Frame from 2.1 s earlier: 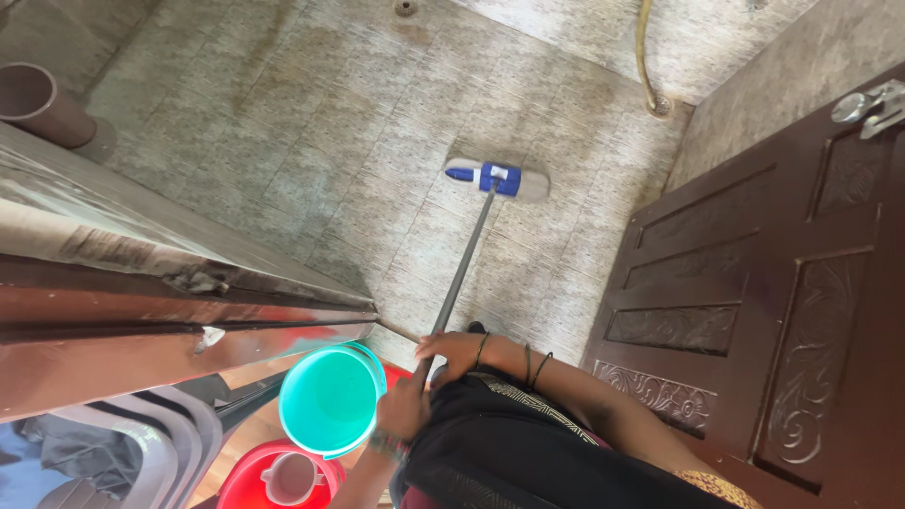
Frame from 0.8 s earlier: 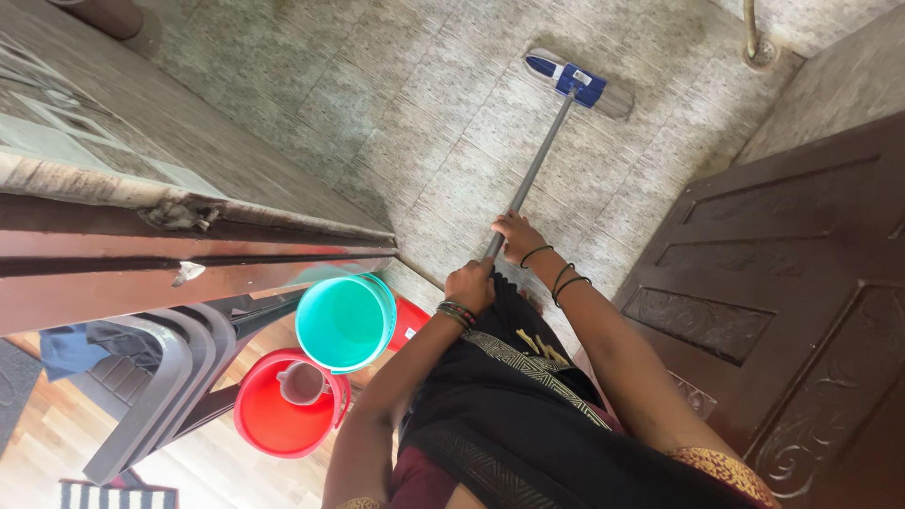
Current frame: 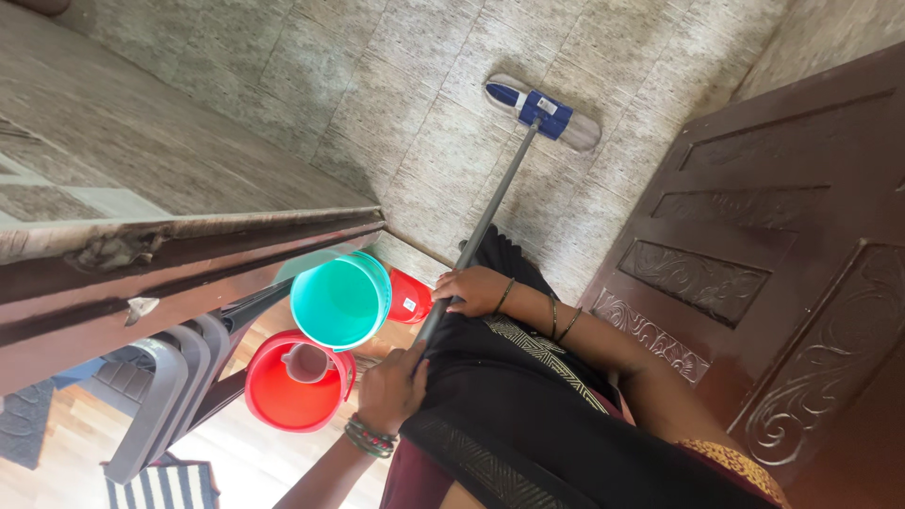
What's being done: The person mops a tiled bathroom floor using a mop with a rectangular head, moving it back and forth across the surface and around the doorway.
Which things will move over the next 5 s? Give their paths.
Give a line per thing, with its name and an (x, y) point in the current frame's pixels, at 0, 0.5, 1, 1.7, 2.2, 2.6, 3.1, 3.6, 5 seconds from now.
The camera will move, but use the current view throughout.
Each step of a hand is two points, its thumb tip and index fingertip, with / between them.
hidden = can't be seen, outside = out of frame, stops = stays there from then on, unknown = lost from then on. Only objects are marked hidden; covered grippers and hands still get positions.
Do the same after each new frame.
blue flat mop with grey handle: (542, 116) (605, 23) outside (543, 138) (611, 74) (658, 17) (623, 98) (573, 139) (555, 138)
left hand: (424, 364)/(423, 342) (502, 247)/(498, 233) (503, 235)/(509, 207) (388, 352)/(388, 333) (461, 266)/(457, 259) (510, 230)/(507, 212) (433, 309)/(436, 283) (391, 357)/(392, 341) (389, 365)/(397, 342)
right hand: (451, 314)/(435, 302) (509, 216)/(498, 190) (524, 207)/(512, 168) (432, 305)/(418, 290) (488, 236)/(479, 214) (524, 202)/(521, 164) (472, 257)/(463, 243) (444, 301)/(436, 286) (443, 300)/(431, 285)

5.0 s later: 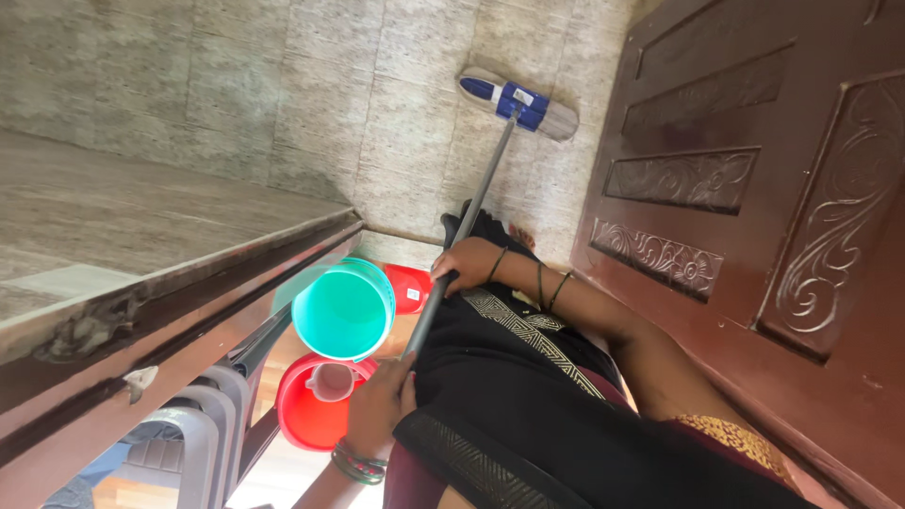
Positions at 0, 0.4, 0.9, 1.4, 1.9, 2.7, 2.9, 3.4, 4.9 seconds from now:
blue flat mop with grey handle: (519, 107) (567, 68) (585, 54) (526, 158) (523, 130) (606, 29) (608, 44) (517, 144) (519, 96)
left hand: (412, 377)/(415, 353) (445, 319)/(446, 302) (442, 305)/(440, 280) (368, 393)/(373, 364) (383, 376)/(385, 350) (487, 239)/(491, 222) (480, 260)/(482, 241) (467, 442)/(455, 409) (437, 334)/(435, 301)
right hand: (449, 297)/(435, 286) (475, 264)/(463, 244) (471, 243)/(462, 230) (427, 318)/(416, 303) (439, 295)/(425, 291) (506, 190)/(502, 167) (498, 216)/(490, 178) (482, 297)/(474, 287) (449, 296)/(433, 288)

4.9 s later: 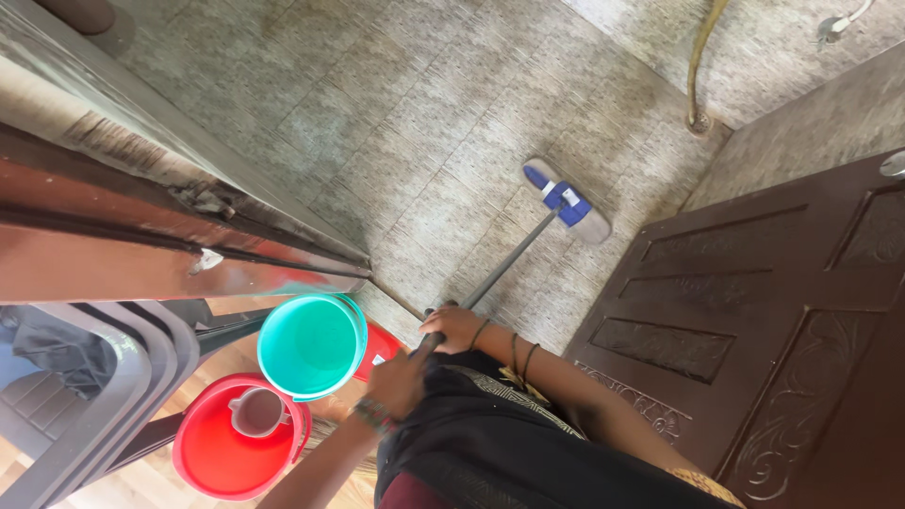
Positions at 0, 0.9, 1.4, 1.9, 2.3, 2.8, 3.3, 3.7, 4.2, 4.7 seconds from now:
blue flat mop with grey handle: (566, 204) (585, 179) (607, 160) (582, 216) (595, 215) (614, 180) (576, 208) (525, 259) (533, 243) (584, 175)
left hand: (422, 371)/(433, 339) (461, 348)/(458, 329) (491, 326)/(495, 308) (453, 418)/(455, 390) (481, 408)/(478, 387) (501, 332)/(499, 316) (437, 391)/(441, 362) (386, 485)/(392, 447) (408, 477)/(407, 443) (474, 333)/(474, 317)
right hand: (435, 348)/(423, 335) (481, 320)/(473, 293) (500, 309)/(492, 283) (487, 351)/(469, 334) (501, 338)/(487, 323) (504, 318)/(499, 291) (470, 353)/(456, 334) (450, 383)/(434, 367) (458, 379)/(447, 367) (477, 334)/(468, 301)

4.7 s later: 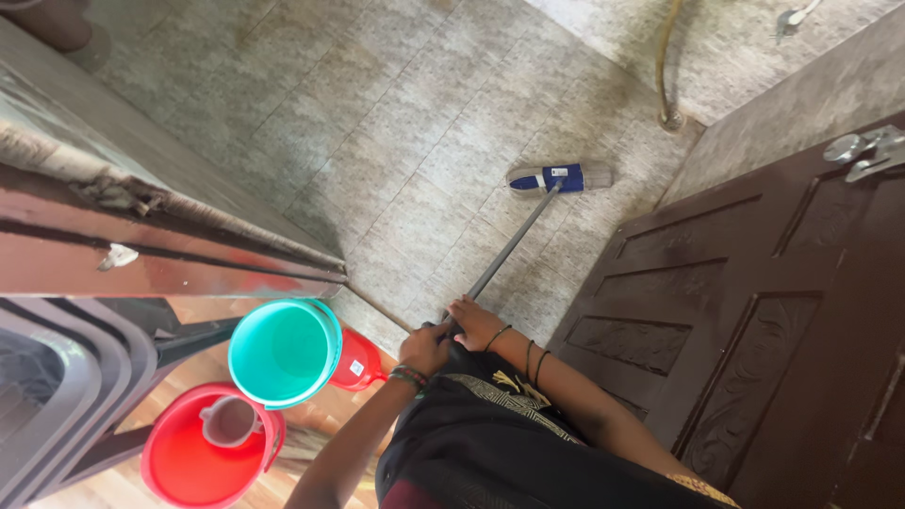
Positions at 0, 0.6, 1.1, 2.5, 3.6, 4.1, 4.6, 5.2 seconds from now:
blue flat mop with grey handle: (561, 180) (555, 201) (517, 243) (552, 203) (560, 198) (583, 167) (545, 221) (550, 216)
left hand: (448, 340)/(449, 324) (430, 369)/(433, 340) (403, 438)/(403, 413) (423, 373)/(424, 356) (440, 375)/(438, 361) (465, 330)/(460, 307) (415, 391)/(418, 367) (425, 414)/(424, 388)
right hand: (455, 340)/(447, 307) (455, 343)/(439, 321) (451, 361)/(435, 348) (452, 341)/(437, 324) (468, 336)/(461, 308) (474, 341)/(470, 306) (452, 332)/(449, 306) (468, 338)/(453, 325)

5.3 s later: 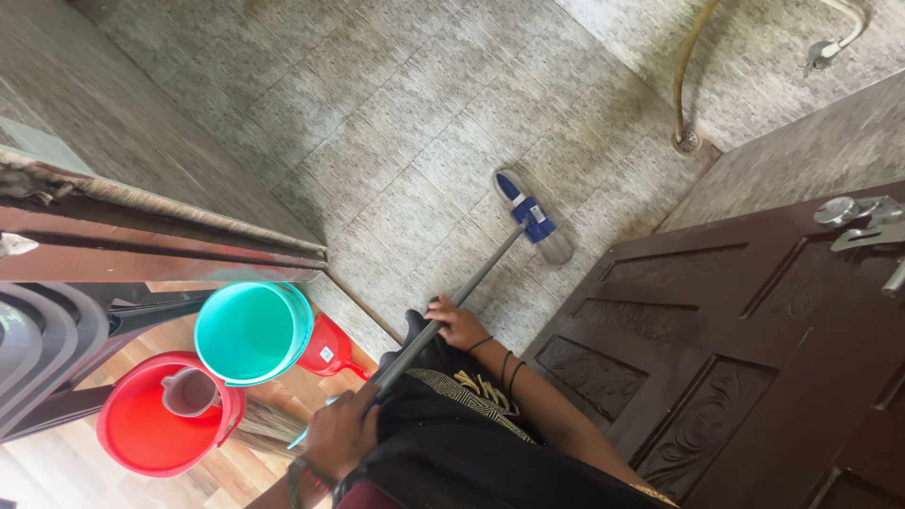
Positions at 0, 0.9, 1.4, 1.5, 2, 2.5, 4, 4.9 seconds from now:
blue flat mop with grey handle: (532, 219) (490, 250) (461, 267) (463, 268) (526, 227) (546, 251) (460, 212) (549, 141)
left hand: (376, 410)/(378, 383) (312, 402)/(321, 383) (264, 453)/(274, 423) (267, 454)/(274, 423) (370, 354)/(370, 340) (484, 330)/(486, 313) (488, 360)/(474, 354) (548, 279)/(537, 274)
right hand: (438, 329)/(424, 317) (400, 326)/(403, 306) (375, 362)/(366, 343) (376, 362)/(370, 342) (400, 334)/(406, 298) (511, 336)/(533, 317) (431, 442)/(411, 422) (531, 324)/(526, 312)

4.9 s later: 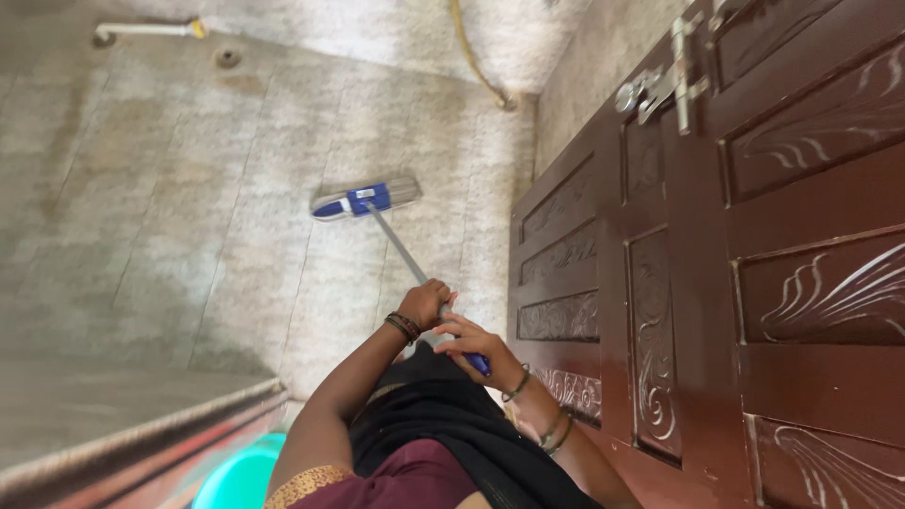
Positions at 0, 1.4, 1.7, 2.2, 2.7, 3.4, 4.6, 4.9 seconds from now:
blue flat mop with grey handle: (368, 199) (371, 190) (366, 172) (325, 128) (328, 160) (331, 217) (347, 229) (354, 225)
left hand: (454, 298)/(444, 301) (447, 380)/(453, 372) (443, 346)/(449, 342) (412, 268)/(415, 260) (422, 331)/(429, 318) (436, 386)/(443, 385) (467, 387)/(472, 377) (465, 377)/(471, 368)
right hand: (451, 355)/(438, 350) (472, 424)/(479, 406) (473, 380)/(481, 370) (427, 303)/(438, 281) (456, 379)/(458, 346) (491, 451)/(484, 416) (521, 442)/(510, 403) (518, 426)/(517, 388)

